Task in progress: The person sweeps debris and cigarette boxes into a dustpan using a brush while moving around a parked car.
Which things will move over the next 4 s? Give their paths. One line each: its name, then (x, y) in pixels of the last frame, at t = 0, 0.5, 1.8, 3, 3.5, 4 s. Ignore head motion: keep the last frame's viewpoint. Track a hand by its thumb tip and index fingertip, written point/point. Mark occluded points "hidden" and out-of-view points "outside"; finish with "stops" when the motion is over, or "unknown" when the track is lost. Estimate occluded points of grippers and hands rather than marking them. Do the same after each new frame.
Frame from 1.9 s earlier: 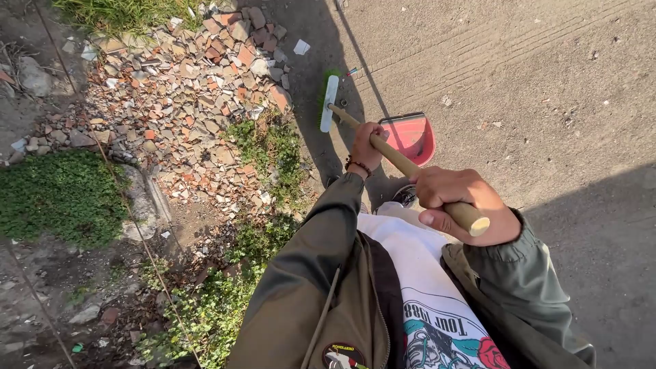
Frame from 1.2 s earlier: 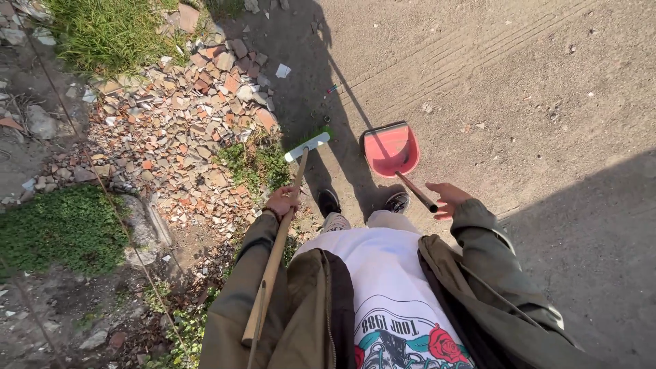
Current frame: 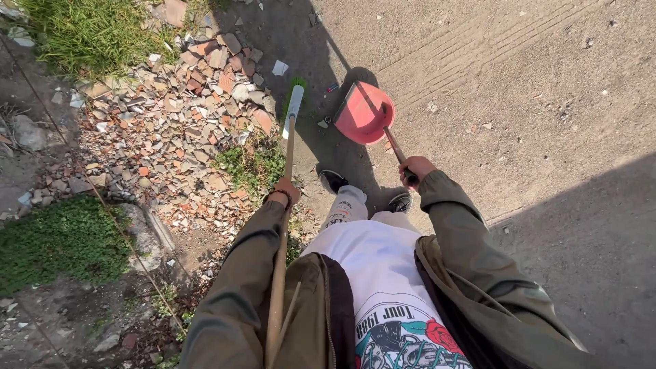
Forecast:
green-bristled broom with wooden handle: (293, 113) (330, 97) (294, 87) (349, 30) (310, 51) (307, 49)
red long-handled dustpan: (365, 114) (367, 118) (356, 88) (377, 70) (378, 79) (385, 68)
left hand: (296, 187)/(287, 187) (318, 172)/(314, 168) (301, 163)/(296, 165) (353, 114)/(348, 120) (330, 131)/(321, 138) (340, 128)/(334, 137)
right hand: (400, 171)/(406, 166) (386, 149)/(390, 147) (410, 114)/(409, 90) (417, 65)/(417, 44) (411, 89)/(415, 92) (438, 58)/(438, 56)

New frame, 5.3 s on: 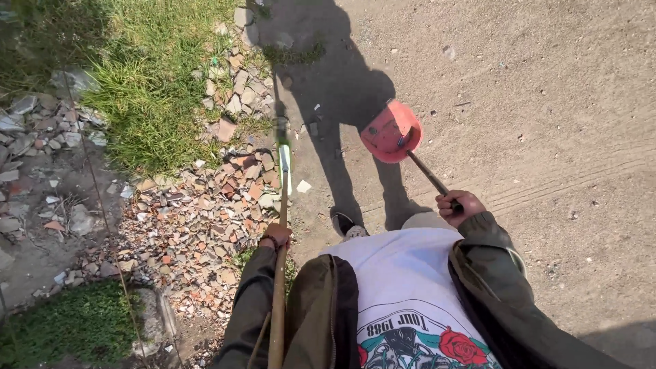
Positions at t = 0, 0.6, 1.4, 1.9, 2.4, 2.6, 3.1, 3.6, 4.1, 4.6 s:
green-bristled broom with wooden handle: (285, 169) (411, 67) outside outside outside outside (363, 71) (305, 70) outside outside
red long-handled dustpan: (392, 132) (573, 45) outside outside outside outside (445, 19) outside outside outside
left hand: (291, 234)/(291, 246) (409, 142)/(402, 149) (457, 17)/(445, 27) (477, 46)/(471, 51) (525, 27)/(500, 35) (515, 55)/(489, 63) (400, 122)/(398, 131) (346, 116)/(344, 126) (335, 23)/(332, 39) outside
right hand: (445, 201)/(445, 196) (610, 112)/(610, 110) outside outside (611, 2)/(605, 4) (610, 14)/(604, 16) (520, 29)/(518, 29) outside outside outside

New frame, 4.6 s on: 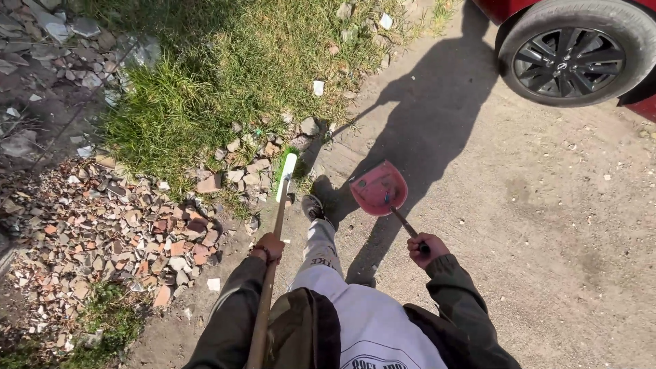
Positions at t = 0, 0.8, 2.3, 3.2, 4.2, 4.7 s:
green-bristled broom with wooden handle: (286, 177) (332, 52) (347, 43) (348, 58) (351, 46) outside
red long-handled dustpan: (379, 189) (363, 103) (376, 96) (375, 98) (397, 56) (403, 4)
left hand: (288, 248)/(280, 248) (311, 105)/(310, 108) (329, 97)/(326, 103) (333, 107)/(329, 113) (321, 95)/(319, 100) (344, 38)/(335, 43)
right hand: (414, 242)/(415, 238) (381, 126)/(384, 126) (383, 121)/(387, 121) (393, 130)/(398, 129) (401, 112)/(409, 111) (420, 57)/(426, 57)

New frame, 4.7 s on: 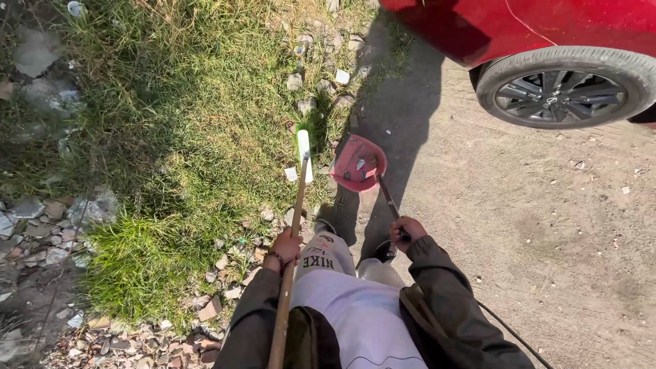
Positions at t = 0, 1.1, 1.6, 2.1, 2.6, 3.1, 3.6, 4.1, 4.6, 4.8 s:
green-bristled broom with wooden handle: (305, 156) outside outside outside outside outside outside outside outside outside
red long-handled dustpan: (358, 164) (356, 9) outside outside outside outside outside outside outside outside
white cigarette box: (342, 77) (342, 77) (342, 77) (377, 86) (356, 72) (327, 58) (332, 56) (330, 56) (332, 60) (333, 61)
left hand: (300, 239)/(292, 233) (272, 52)/(272, 60) (319, 28)/(316, 34) (305, 37)/(304, 46) (261, 66)/(259, 68) (241, 28)/(240, 35) outside/(256, 1) (273, 17)/(271, 24) outside/(252, 8) outside/(253, 2)
right hand: (393, 229)/(400, 225) (380, 64)/(384, 64) (382, 27)/(386, 27) (383, 15)/(387, 16) (370, 16)/(372, 17) outside outside outside outside outside

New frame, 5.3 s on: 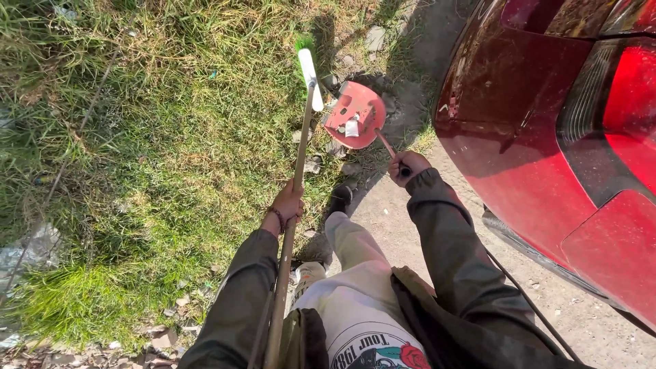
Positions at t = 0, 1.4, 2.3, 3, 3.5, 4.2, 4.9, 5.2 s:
green-bristled broom with wooden handle: (311, 81) (307, 97) (307, 79) (316, 48) (324, 113) (338, 50) (333, 99) (326, 88)
red long-handled dustpan: (356, 115) (364, 117) (364, 117) (370, 108) (378, 122) (381, 117) (374, 121) (373, 133)
white cigarette box: (352, 128) (363, 131) (359, 131) (365, 121) (373, 137) (379, 130) (375, 136) (376, 148)
small clear bottle with yellow label: hidden (333, 101) (341, 94) (341, 94) (341, 94) (341, 94) (356, 134) (356, 142)
left hand: (301, 190)/(293, 181) (298, 207)/(303, 211) (298, 195)/(291, 195) (311, 158)/(305, 162) (296, 224)/(295, 223) (319, 162)/(312, 161) (289, 225)/(293, 226) (288, 224)/(287, 220)
right hand: (394, 164)/(398, 160) (415, 182)/(420, 175) (397, 174)/(400, 170) (406, 162)/(412, 159) (397, 197)/(402, 193) (396, 163)/(401, 161) (395, 180)/(399, 177) (406, 216)/(412, 211)

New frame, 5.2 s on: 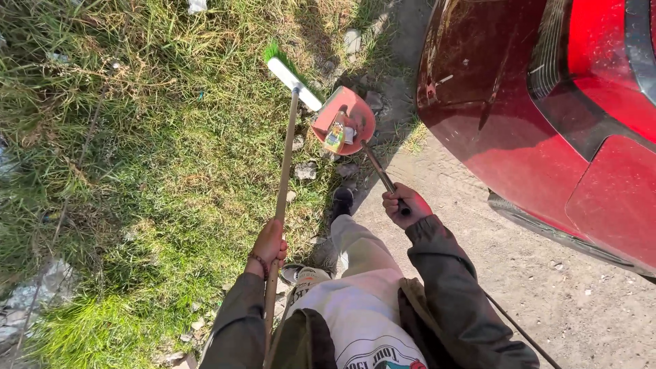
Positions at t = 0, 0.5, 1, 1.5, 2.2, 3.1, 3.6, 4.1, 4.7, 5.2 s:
green-bristled broom with wooden handle: (295, 86) (269, 167) (276, 282) (327, 353) outside outside outside outside outside outside
red long-handled dustpan: (344, 121) (333, 202) (343, 352) outside outside outside outside outside outside outside
white cigarette box: (348, 134) (335, 216) (340, 362) outside outside outside outside outside outside outside
small clear bottle with yellow label: (335, 135) (325, 194) (332, 304) outside outside outside outside outside outside outside
left hand: (276, 223)/(278, 220) (250, 293)/(247, 283) outside/(233, 367) outside outside outside outside outside outside outside
right hand: (390, 197)/(395, 192) (377, 292)/(384, 290) outside outside outside outside outside outside outside outside

